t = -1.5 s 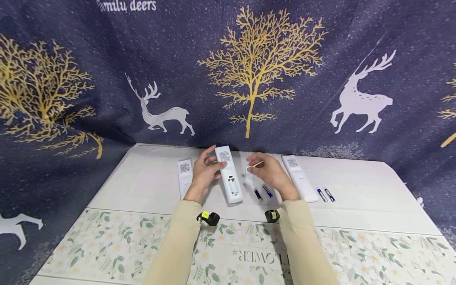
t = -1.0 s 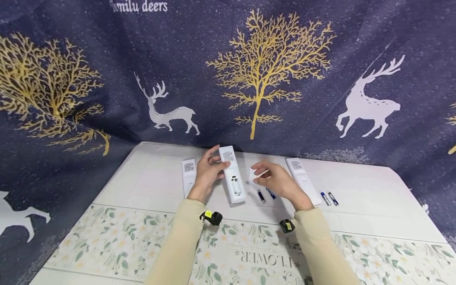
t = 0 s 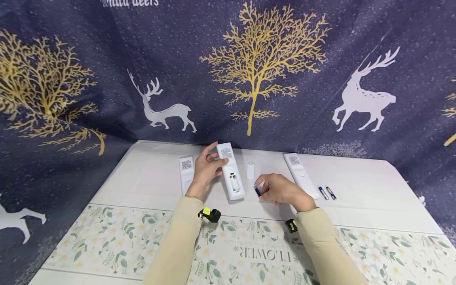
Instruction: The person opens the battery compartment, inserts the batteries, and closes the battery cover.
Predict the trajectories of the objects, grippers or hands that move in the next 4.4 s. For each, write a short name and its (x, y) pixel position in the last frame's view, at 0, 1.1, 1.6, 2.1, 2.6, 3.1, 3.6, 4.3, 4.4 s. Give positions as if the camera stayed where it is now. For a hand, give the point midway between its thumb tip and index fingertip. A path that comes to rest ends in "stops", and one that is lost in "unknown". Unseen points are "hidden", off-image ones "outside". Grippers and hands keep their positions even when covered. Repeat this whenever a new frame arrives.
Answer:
blue and silver battery: (258, 192) (257, 194) (255, 184) (251, 178) (247, 179) (242, 181) (241, 183) stops
right hand: (257, 195) (255, 199) (252, 182) (249, 175) (244, 176) (240, 180) (240, 183) stops

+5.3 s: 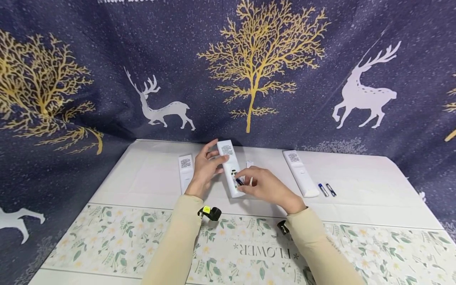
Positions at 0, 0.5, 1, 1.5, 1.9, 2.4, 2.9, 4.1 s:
right hand: (236, 183) (241, 176) (239, 178) (240, 184) (238, 180) (240, 172) stops

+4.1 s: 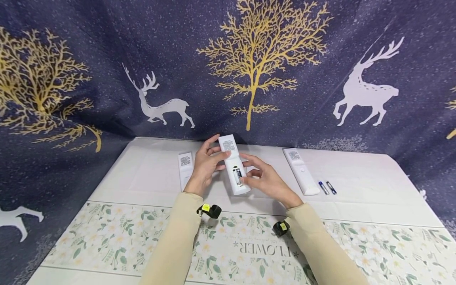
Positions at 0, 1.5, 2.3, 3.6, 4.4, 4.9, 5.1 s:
blue and silver battery: hidden (269, 184) (269, 184) (266, 178) (261, 174) (249, 168) (244, 170)
right hand: (239, 168) (256, 160) (266, 175) (267, 180) (264, 171) (251, 168) (245, 171)

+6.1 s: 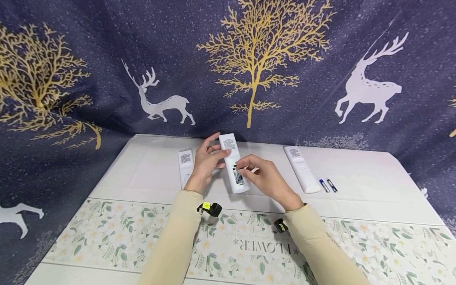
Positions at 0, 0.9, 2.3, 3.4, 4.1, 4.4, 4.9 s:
blue and silver battery: (239, 173) (238, 174) (242, 180) stops
left hand: (223, 142) (225, 141) (231, 143) stops
right hand: (237, 170) (242, 157) (241, 155) (240, 157) (243, 154) (248, 152) (256, 148)

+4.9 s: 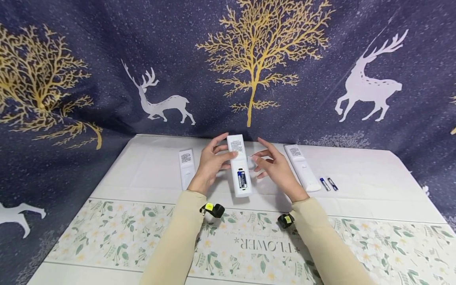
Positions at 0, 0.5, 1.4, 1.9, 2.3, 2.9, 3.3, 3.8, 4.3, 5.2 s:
white battery cover: hidden (251, 163) (251, 163) (251, 166) (251, 165) (253, 162) (246, 164) (239, 172) stops
blue and silver battery: (240, 180) (240, 180) (238, 179) (238, 178) (237, 178) (236, 177) (236, 176) (234, 172) hidden hidden
right hand: (256, 147) (259, 146) (251, 159) (251, 164) (251, 162) (254, 157) (247, 158) (240, 165) (237, 166) (236, 151)

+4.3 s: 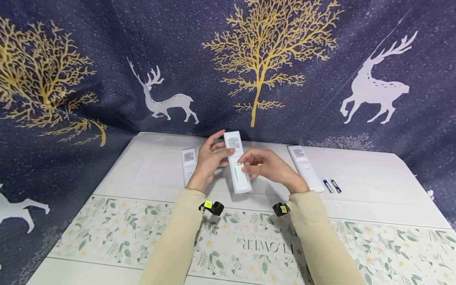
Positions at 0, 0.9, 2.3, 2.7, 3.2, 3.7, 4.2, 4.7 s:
white remote control: (237, 162) (238, 163) (240, 164) (239, 163) (240, 168) (241, 171) stops
white battery cover: (241, 174) (241, 175) (242, 176) (241, 175) (242, 179) (243, 183) stops
left hand: (228, 140) (229, 140) (231, 142) (230, 142) (231, 148) (233, 152) stops
right hand: (241, 166) (240, 151) (242, 152) (241, 152) (241, 158) (243, 163) (242, 166) (241, 169)

